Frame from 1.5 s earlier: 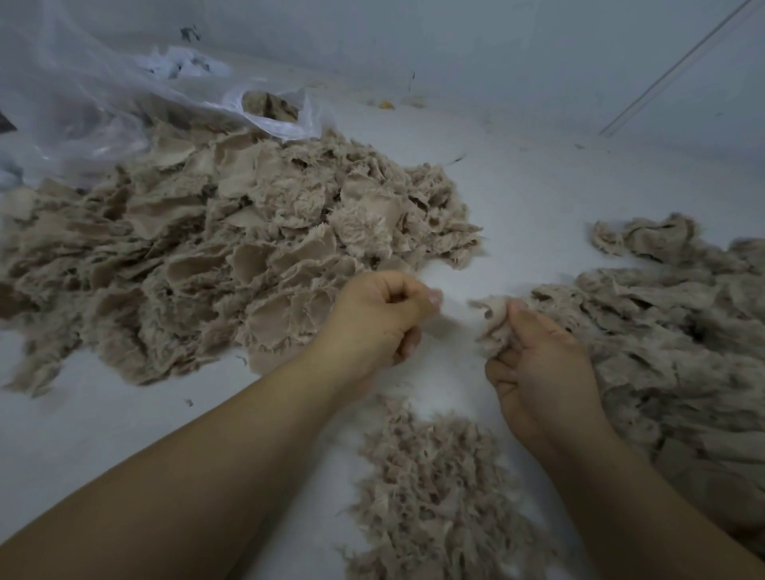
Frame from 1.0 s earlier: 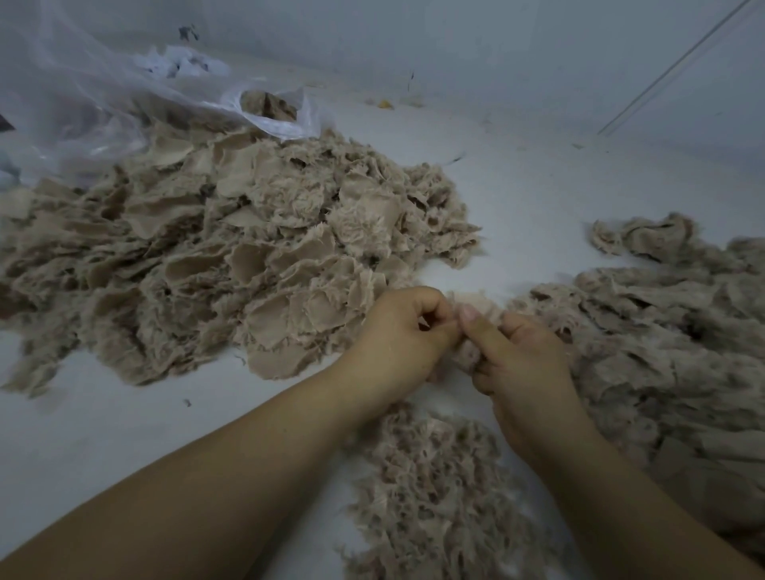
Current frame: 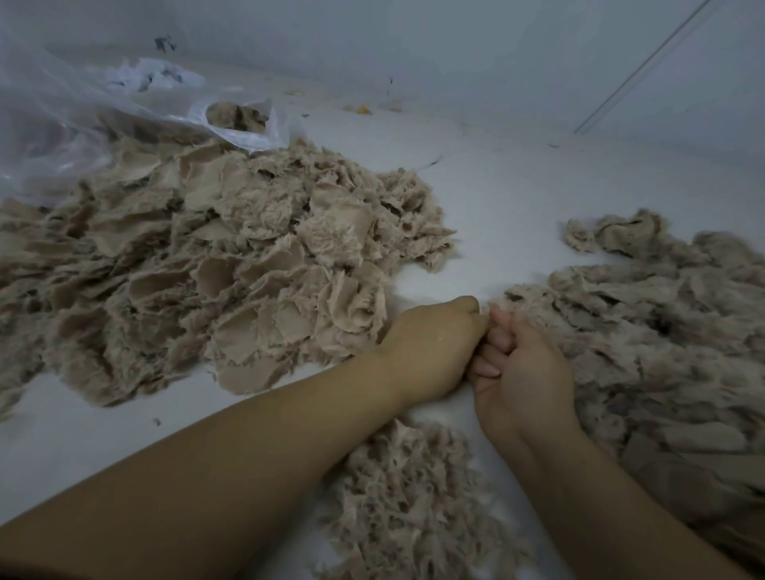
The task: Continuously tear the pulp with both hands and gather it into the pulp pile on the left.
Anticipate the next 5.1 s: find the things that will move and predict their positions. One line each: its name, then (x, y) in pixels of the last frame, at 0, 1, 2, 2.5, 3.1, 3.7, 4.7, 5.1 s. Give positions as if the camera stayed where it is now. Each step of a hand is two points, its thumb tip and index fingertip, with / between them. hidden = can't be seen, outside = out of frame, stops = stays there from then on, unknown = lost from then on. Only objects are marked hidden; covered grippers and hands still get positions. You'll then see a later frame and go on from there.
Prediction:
beige pulp piece: hidden (431, 319) (439, 330) (371, 285) hidden hidden hidden hidden
ragged beige pulp piece: hidden hidden hidden (419, 354) (428, 343) (436, 332) (427, 340) (420, 319)
left hand: (474, 343)/(480, 332) (413, 294)/(423, 320) (419, 305)/(421, 341) (339, 295)/(348, 294) (424, 323)/(418, 332) (363, 282)/(372, 295) (440, 315)/(419, 348) (445, 328)/(421, 343)
right hand: (499, 314)/(496, 317) (448, 309)/(447, 324) (466, 309)/(467, 320) (445, 334)/(432, 347) (441, 326)/(431, 318) (447, 316)/(454, 354) (426, 318)/(414, 360) (439, 311)/(431, 342)

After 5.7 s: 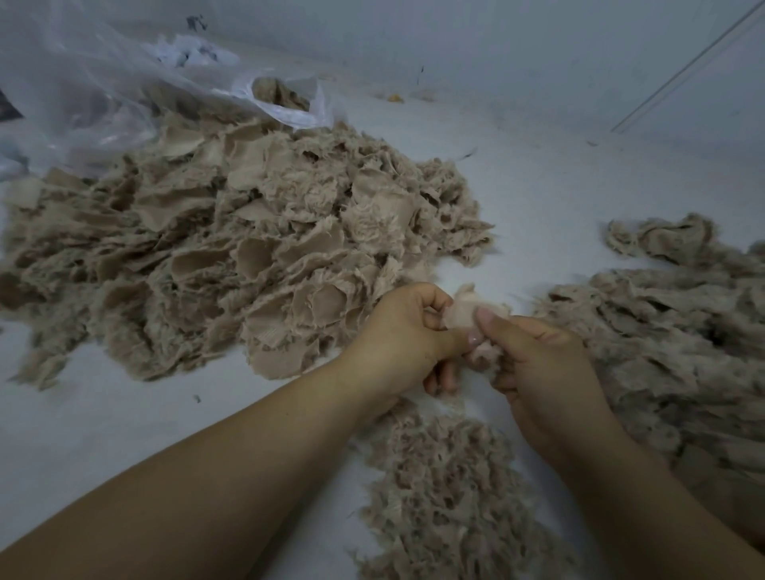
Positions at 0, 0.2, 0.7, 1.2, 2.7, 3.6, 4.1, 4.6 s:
left hand: (481, 336)/(461, 324) (470, 348)/(460, 320) (463, 397)/(466, 403) (395, 304)/(417, 307) (402, 351)/(405, 356) (376, 361)/(372, 366) (399, 344)/(423, 333) (508, 351)/(540, 318)
right hand: (481, 308)/(473, 346) (487, 308)/(468, 343) (483, 318)/(499, 338) (484, 317)/(502, 341) (470, 332)/(462, 331) (470, 332)/(462, 332) (465, 333)/(457, 332) (544, 315)/(554, 333)

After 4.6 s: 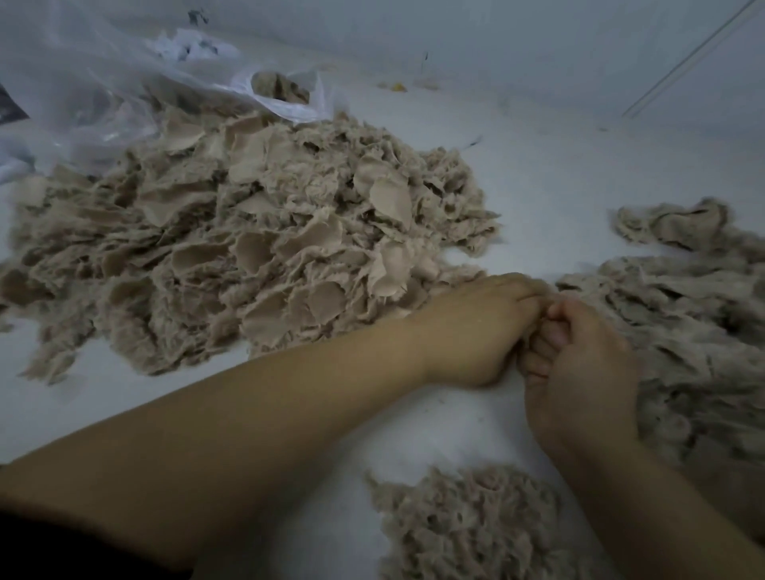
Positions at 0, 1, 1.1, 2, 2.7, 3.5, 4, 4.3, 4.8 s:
crumpled beige pulp sheet: hidden (484, 316) (478, 323) (446, 320) (437, 330) (445, 353) (459, 327) (453, 324) (445, 311)
left hand: (513, 343)/(546, 309) (440, 319)/(459, 312) (447, 323)/(459, 318) (433, 307)/(438, 315) (413, 290)/(419, 314) (453, 341)/(454, 329) (441, 357)/(425, 371) (453, 315)/(439, 331) (443, 303)/(430, 324)
right hand: (550, 305)/(560, 323) (531, 302)/(519, 285) (507, 302)/(487, 293) (463, 306)/(448, 339) (454, 343)/(436, 328) (456, 305)/(446, 356) (483, 303)/(491, 339) (474, 309)/(488, 348) (450, 316)/(445, 352)

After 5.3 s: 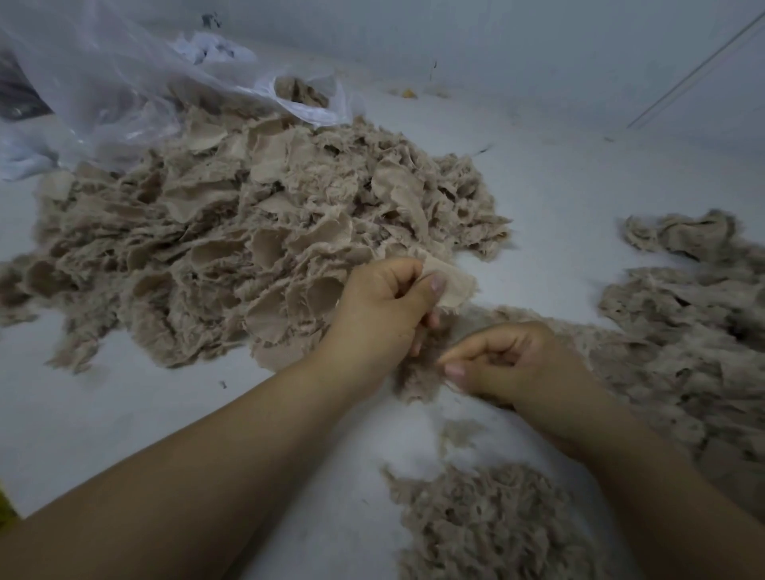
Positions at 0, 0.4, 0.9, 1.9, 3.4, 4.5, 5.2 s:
thin beige pulp flake: (421, 377) (421, 377) (449, 336) (454, 361) (478, 345) (469, 329) hidden
left hand: (433, 280)/(433, 304) (346, 268)/(348, 273) (440, 317)/(429, 330) (460, 306)/(459, 326) (464, 336)/(456, 334) (453, 301)/(454, 312) (502, 338)/(497, 331)
right hand: (443, 373)/(438, 367) (464, 329)/(446, 349) (465, 323)/(454, 343) (459, 327)/(462, 353) (497, 299)/(494, 334) (483, 302)/(479, 344) (544, 304)/(532, 323)

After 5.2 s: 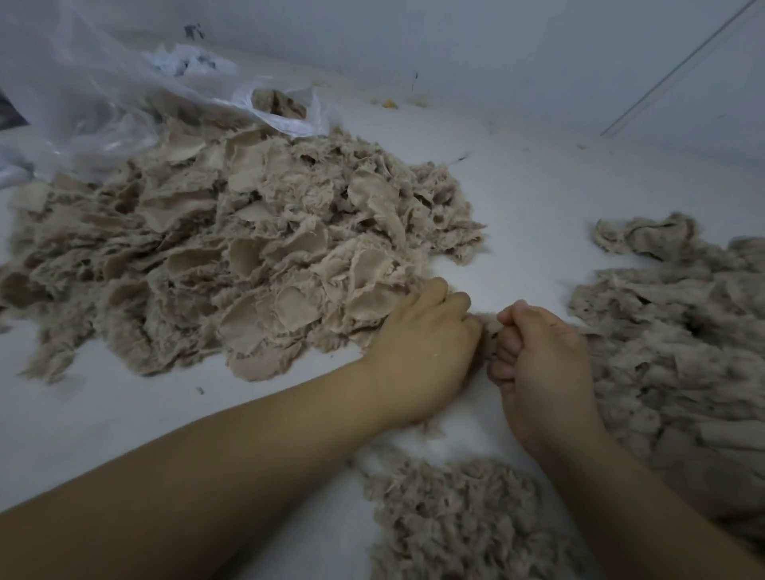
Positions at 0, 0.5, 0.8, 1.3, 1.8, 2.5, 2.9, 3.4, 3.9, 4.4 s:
beige pulp clump: hidden hidden (469, 351) (483, 336) (460, 315) (473, 338) (468, 335) (462, 340) (485, 351) (465, 330)
left hand: (474, 338)/(470, 332) (456, 357)/(459, 366) (445, 422)/(427, 438) (466, 330)/(462, 339) (432, 304)/(428, 317) (441, 300)/(451, 322) (436, 294)/(449, 309) (441, 297)/(437, 326) (416, 281)/(411, 292) (488, 329)/(457, 335)
right hand: (513, 304)/(501, 322) (503, 306)/(489, 312) (504, 306)/(496, 306) (498, 309)/(499, 319) (486, 315)/(475, 306) (469, 301)/(460, 334) (465, 292)/(451, 340) (465, 310)/(463, 322) (480, 300)/(473, 321) (471, 308)/(460, 313)

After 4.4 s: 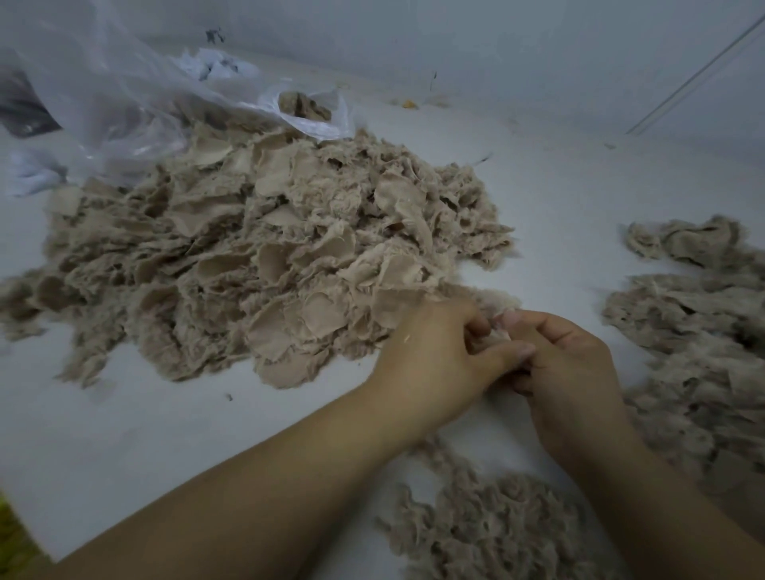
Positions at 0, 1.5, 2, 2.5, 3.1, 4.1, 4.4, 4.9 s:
beige pulp strip: (580, 319) (580, 319) (580, 319) (506, 321) (480, 321) (464, 320) (496, 345) (519, 343)
left hand: (525, 339)/(489, 344) (485, 374)/(493, 376) (472, 370)/(483, 372) (459, 301)/(465, 320) (446, 287)/(448, 294) (432, 274)/(437, 295) (394, 288)/(403, 276) (505, 345)/(517, 335)
right hand: (503, 316)/(493, 322) (577, 311)/(573, 328) (575, 308)/(564, 322) (571, 314)/(554, 298) (501, 315)/(508, 350) (480, 327)/(477, 358) (509, 314)/(498, 351) (528, 302)/(509, 330)

